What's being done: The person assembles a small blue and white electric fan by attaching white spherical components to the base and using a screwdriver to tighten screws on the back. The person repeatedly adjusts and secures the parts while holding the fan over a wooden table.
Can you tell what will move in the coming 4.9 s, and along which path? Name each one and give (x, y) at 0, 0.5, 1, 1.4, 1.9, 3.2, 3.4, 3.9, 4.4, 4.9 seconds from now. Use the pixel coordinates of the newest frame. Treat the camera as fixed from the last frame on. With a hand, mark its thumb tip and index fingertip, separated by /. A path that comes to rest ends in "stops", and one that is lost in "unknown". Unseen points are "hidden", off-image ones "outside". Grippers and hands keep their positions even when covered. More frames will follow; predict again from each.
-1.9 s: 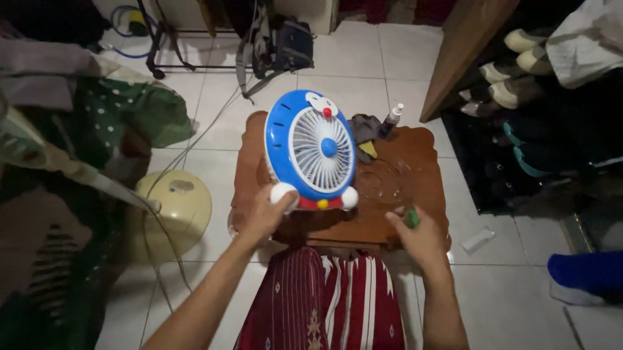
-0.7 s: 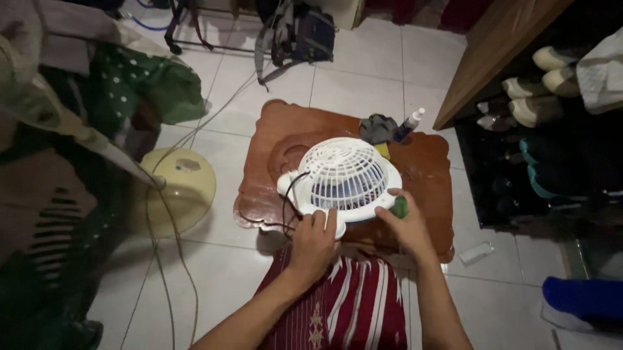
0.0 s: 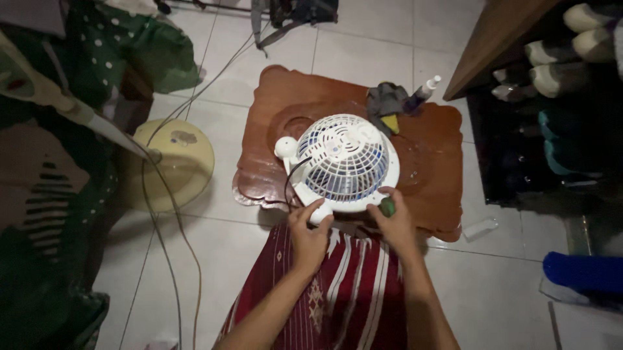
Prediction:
long green-handled screwdriver: (387, 207) (497, 226) (474, 226) (471, 234) (456, 214) (419, 235) (435, 231) (407, 236) (431, 170) (460, 128)
left hand: (332, 219)/(323, 202) (328, 220)/(313, 206) (332, 225)/(318, 205) (332, 224)/(317, 203) (332, 226)/(316, 206) (335, 214)/(341, 213) (333, 211)/(336, 212) (329, 201)/(334, 198) (331, 204)/(332, 205) (331, 202)/(331, 204)
right hand: (370, 208)/(382, 192) (492, 197)/(491, 196) (545, 218)/(520, 233) (546, 225)/(517, 246) (497, 188)/(479, 195) (456, 260)/(460, 241) (479, 260)/(485, 248) (444, 255)/(434, 246) (457, 188)/(453, 171) (510, 148)/(499, 141)

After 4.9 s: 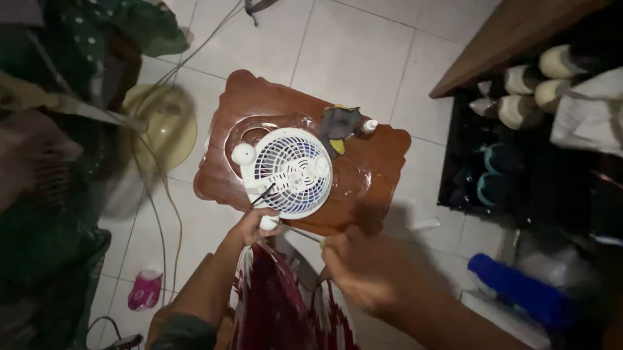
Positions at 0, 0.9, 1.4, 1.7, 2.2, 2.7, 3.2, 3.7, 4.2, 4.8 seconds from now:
long green-handled screwdriver: (319, 239) (351, 239) (353, 235) (353, 237) (362, 224) (363, 230) (366, 235) (350, 218) (347, 226) (337, 210)
right hand: (345, 270)/(346, 256) (363, 249)/(383, 239) (371, 247)/(379, 237) (378, 248)/(383, 235) (383, 230)/(403, 218) (388, 245)/(400, 231) (407, 251)/(399, 227) (386, 233)/(366, 211) (377, 243)/(376, 214) (359, 220)/(355, 191)

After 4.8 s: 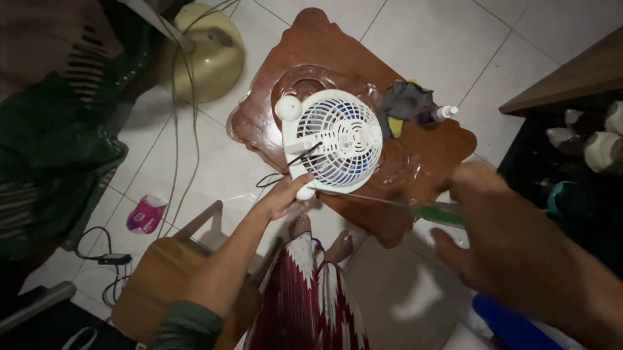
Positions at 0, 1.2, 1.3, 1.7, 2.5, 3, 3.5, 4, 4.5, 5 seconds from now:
long green-handled screwdriver: (409, 206) (387, 171) (380, 170) (381, 172) (365, 161) (359, 160) (364, 163) (369, 163) (353, 164) (327, 54)
right hand: (434, 227)/(440, 190) (413, 187)/(425, 167) (409, 186)/(423, 167) (402, 173)/(422, 155) (385, 174)/(418, 160) (386, 167)/(422, 154) (387, 169)/(423, 162) (393, 168)/(431, 166) (372, 176)/(405, 159) (322, 12)/(333, 35)

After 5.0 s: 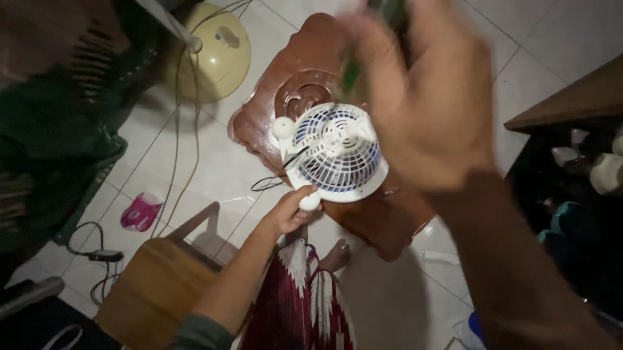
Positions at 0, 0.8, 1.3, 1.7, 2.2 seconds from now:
small blue and white electric fan: (332, 154) (326, 110) (290, 92) (292, 106) (306, 95)
long green-handled screwdriver: (350, 76) (378, 191) (333, 164) (325, 166) (354, 161)
left hand: (313, 187)/(317, 201) (279, 136)/(302, 164) (290, 139)/(316, 153) (306, 149)/(327, 157) (326, 157)/(326, 139)
right hand: (350, 34)/(358, 56) (372, 146)/(377, 142) (306, 162)/(318, 135) (312, 170)/(315, 134) (328, 163)/(339, 136)

